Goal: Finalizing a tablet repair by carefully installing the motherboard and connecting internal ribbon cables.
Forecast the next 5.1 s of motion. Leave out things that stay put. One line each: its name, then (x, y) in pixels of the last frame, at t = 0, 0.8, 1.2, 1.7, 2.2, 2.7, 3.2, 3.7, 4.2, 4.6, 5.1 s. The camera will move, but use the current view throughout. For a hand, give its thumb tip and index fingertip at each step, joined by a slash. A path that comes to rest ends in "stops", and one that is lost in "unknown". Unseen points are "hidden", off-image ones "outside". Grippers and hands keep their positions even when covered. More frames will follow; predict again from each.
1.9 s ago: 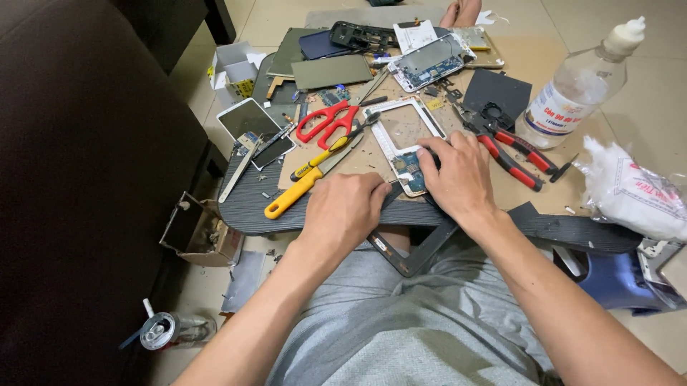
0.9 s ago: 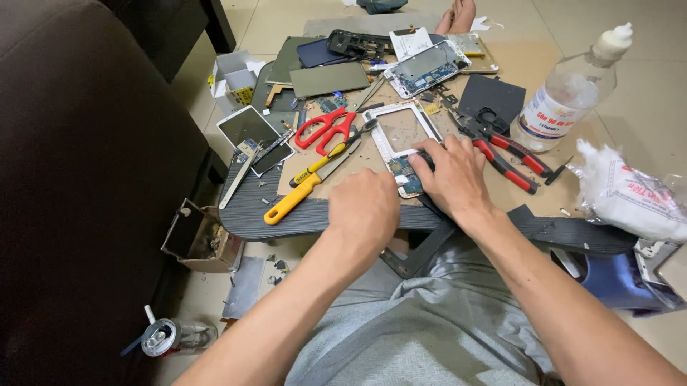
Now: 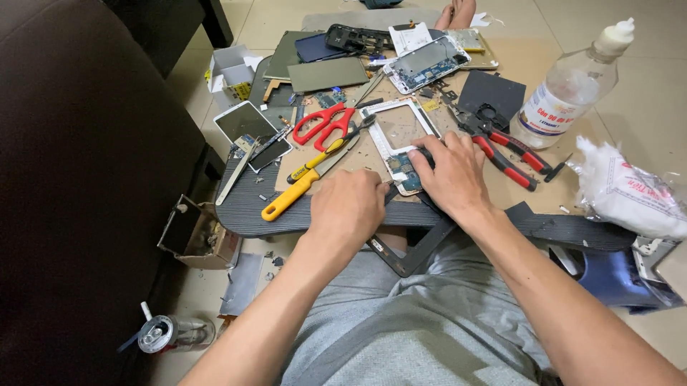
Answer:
left hand: (380, 185)/(376, 192) (385, 191)/(384, 198) (384, 195)/(384, 192) (377, 192)/(381, 193) (394, 187)/(375, 194) (382, 193)/(383, 196) (384, 195)/(385, 194) (387, 187)/(380, 198) (382, 194)/(381, 198) (389, 187)/(386, 193) (383, 185)/(380, 192)

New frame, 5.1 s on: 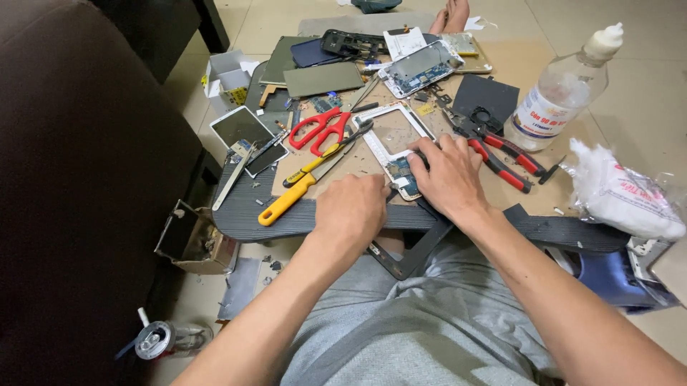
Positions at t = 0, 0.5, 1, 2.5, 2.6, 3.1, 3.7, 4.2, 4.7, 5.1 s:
metal tweezers: (391, 186) (393, 180) hidden (313, 208) stops
left hand: (380, 189)/(378, 195) (390, 184)/(378, 189) (368, 173)/(354, 175) (375, 194)/(372, 190) (374, 190)/(371, 189) (392, 181)/(391, 181) (381, 182)/(380, 181) (383, 184)/(381, 184) (349, 179)/(341, 176) (381, 179)/(378, 177)
right hand: (411, 155)/(412, 151) (412, 155)/(412, 151) (413, 156)/(413, 150) (423, 156)/(417, 150) (424, 155)/(423, 143) (409, 159)/(409, 152) (409, 159)/(409, 151) (409, 160)/(406, 151) (403, 170)/(406, 159) (408, 174)/(400, 167)

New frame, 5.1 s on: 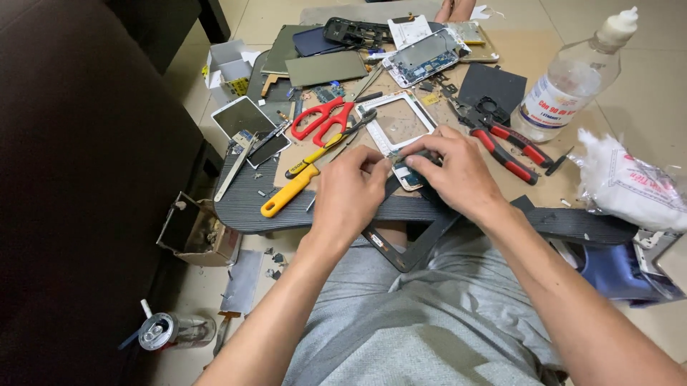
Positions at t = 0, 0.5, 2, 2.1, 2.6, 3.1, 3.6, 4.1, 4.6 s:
left hand: (385, 168)/(382, 166) (388, 173)/(386, 164) (404, 173)/(400, 159) (403, 175)/(399, 161) (389, 178)/(387, 166) (392, 184)/(393, 172) (389, 181)/(394, 174) (392, 181)/(393, 173) (392, 186)/(391, 177)
right hand: (412, 164)/(405, 156) (425, 160)/(414, 133) (412, 155)/(406, 162) (410, 159)/(406, 163) (427, 141)/(423, 140) (438, 156)/(442, 138) stops

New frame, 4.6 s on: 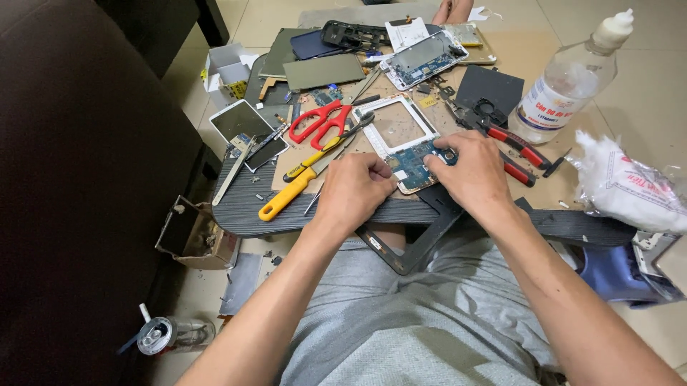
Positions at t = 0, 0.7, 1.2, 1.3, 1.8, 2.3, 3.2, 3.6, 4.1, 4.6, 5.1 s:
left hand: (390, 187)/(389, 178) (380, 182)/(386, 170) (380, 176)/(382, 170) (382, 178)/(383, 171) (379, 174)/(384, 166) (382, 175)/(390, 160) (393, 180)/(392, 176) (393, 182)/(397, 176) (397, 180)/(397, 168) (400, 179)/(401, 167) (399, 175)/(396, 161)
right hand: (432, 158)/(436, 143) (428, 158)/(433, 142) (428, 158)/(433, 143) (428, 158)/(433, 144) (428, 159)/(434, 144) (428, 156)/(427, 145) (424, 166)/(417, 158) (417, 173)/(413, 165) (411, 175)/(410, 173) (414, 168)/(409, 178) (414, 165)/(406, 176)

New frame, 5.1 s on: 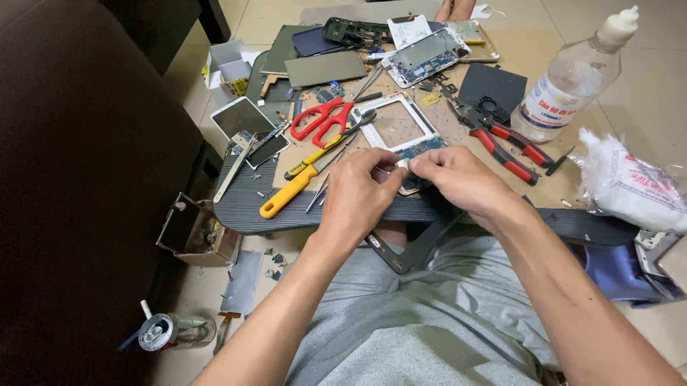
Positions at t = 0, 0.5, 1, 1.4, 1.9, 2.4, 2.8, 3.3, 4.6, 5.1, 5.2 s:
white tablet frame with blue motherboard: (404, 143) (402, 141) (403, 141) (403, 142) (401, 141) (402, 140) (405, 139) (404, 139) (429, 138) (432, 145) (430, 145)
left hand: (400, 174)/(397, 159) (394, 180)/(393, 173) (396, 178)/(393, 174) (396, 181)/(394, 173) (394, 178)/(400, 173) (390, 175)/(397, 172) (390, 172)/(395, 169) (389, 178)/(389, 171) (377, 209)/(379, 194) (376, 186)/(383, 186) (374, 179)/(382, 178)
right hand: (415, 163)/(407, 175) (423, 166)/(415, 159) (419, 174)/(411, 170) (417, 177)/(409, 170) (422, 179)/(414, 169) (422, 178)/(411, 174) (422, 178)/(411, 176) (416, 172)/(423, 135) (441, 143)/(451, 136) (450, 155)/(455, 144) (450, 157)/(455, 146)

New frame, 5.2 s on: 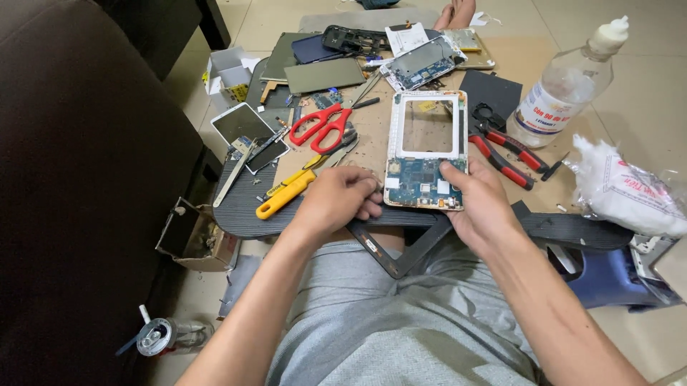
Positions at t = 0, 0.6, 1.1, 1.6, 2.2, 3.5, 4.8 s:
white tablet frame with blue motherboard: (426, 151) (420, 156) (420, 153) (420, 150) (418, 149) (408, 163) (409, 164)
small white ribbon cable: (392, 182) (376, 181) (387, 187) (388, 189) (387, 184) hidden (385, 192)
left hand: (371, 184)/(379, 183) (366, 180)/(376, 177) (376, 190)/(379, 181) (375, 192)/(378, 187) (379, 188)/(378, 185) (385, 190)/(386, 190) (373, 190)/(370, 186)
right hand: (445, 164)/(451, 152) (438, 167)/(441, 155) (440, 167)/(441, 153) (441, 166)/(441, 151) (440, 167)/(440, 152) (398, 196)/(394, 186) (407, 192)/(406, 175)

